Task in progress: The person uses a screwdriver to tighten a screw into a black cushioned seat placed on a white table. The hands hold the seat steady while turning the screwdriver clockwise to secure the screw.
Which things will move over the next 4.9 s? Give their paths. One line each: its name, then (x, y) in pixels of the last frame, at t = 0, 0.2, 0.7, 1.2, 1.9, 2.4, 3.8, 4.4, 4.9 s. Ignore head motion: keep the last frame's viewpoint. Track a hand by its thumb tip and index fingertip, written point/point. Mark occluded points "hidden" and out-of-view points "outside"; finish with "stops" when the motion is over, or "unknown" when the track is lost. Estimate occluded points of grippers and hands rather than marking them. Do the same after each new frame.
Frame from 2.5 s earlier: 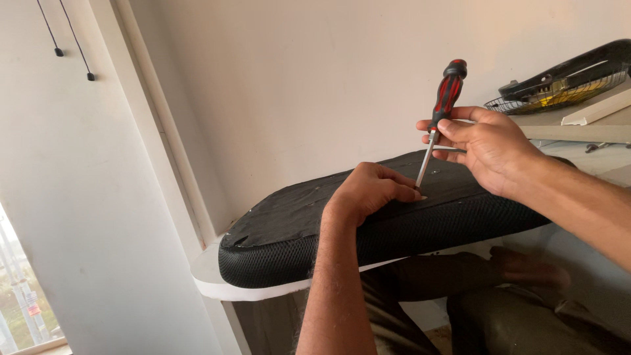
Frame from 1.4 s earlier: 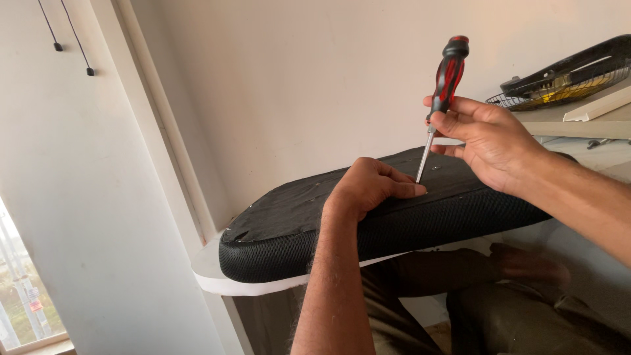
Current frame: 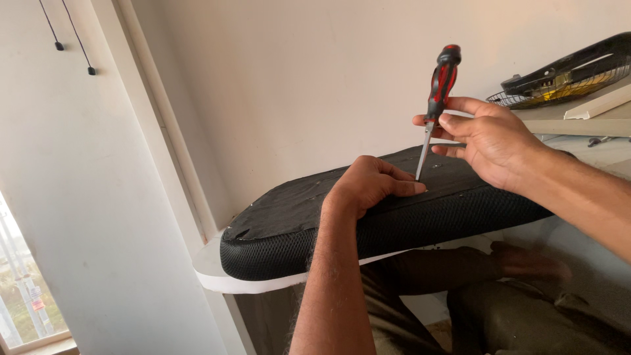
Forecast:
right hand: (441, 115)/(430, 108) (436, 109)/(427, 111) (435, 112)/(425, 109) (443, 115)/(433, 112) (438, 114)/(428, 110) (439, 115)/(428, 113) (439, 116)/(428, 123) (439, 118)/(429, 115) (444, 121)/(433, 116)

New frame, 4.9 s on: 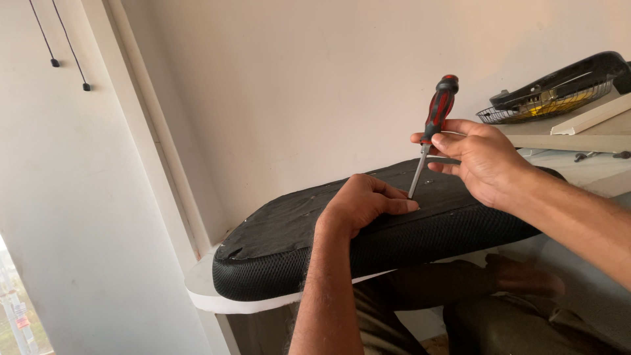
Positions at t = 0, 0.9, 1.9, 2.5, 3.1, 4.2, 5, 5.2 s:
red and black screwdriver: (431, 133) (435, 133) (437, 126) (420, 117) (411, 113) stops
right hand: (436, 135)/(425, 130) (429, 131)/(423, 136) (437, 125)/(433, 122) (421, 119)/(416, 104) (410, 118)/(406, 100) (408, 119)/(407, 101) (415, 118)/(415, 101) (410, 118)/(413, 101)

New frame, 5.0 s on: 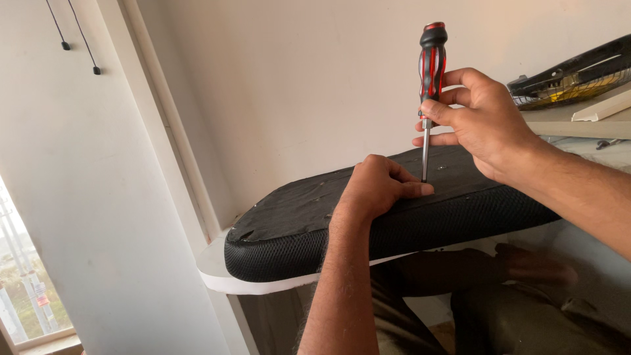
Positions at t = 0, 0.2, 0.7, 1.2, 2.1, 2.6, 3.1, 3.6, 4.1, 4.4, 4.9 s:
red and black screwdriver: (429, 101) (426, 101) (423, 100) (414, 104) (413, 104) (414, 108) (420, 107) (417, 108) (413, 109) (412, 112) (424, 104)
left hand: (430, 195)/(413, 189) (431, 195)/(414, 189) (428, 194)/(416, 186) (427, 196)/(415, 188) (430, 193)/(414, 190) (333, 133)/(358, 116) (404, 169)/(406, 166) (421, 199)/(414, 189) (425, 198)/(415, 191) stops
right hand: (429, 104)/(429, 87) (424, 105)/(427, 87) (417, 110)/(426, 89) (412, 111)/(411, 91) (406, 116)/(407, 103) (408, 118)/(414, 105) (416, 115)/(414, 109) (415, 113)/(409, 106) (414, 111)/(407, 102) (424, 105)/(410, 107) (419, 115)/(411, 107)

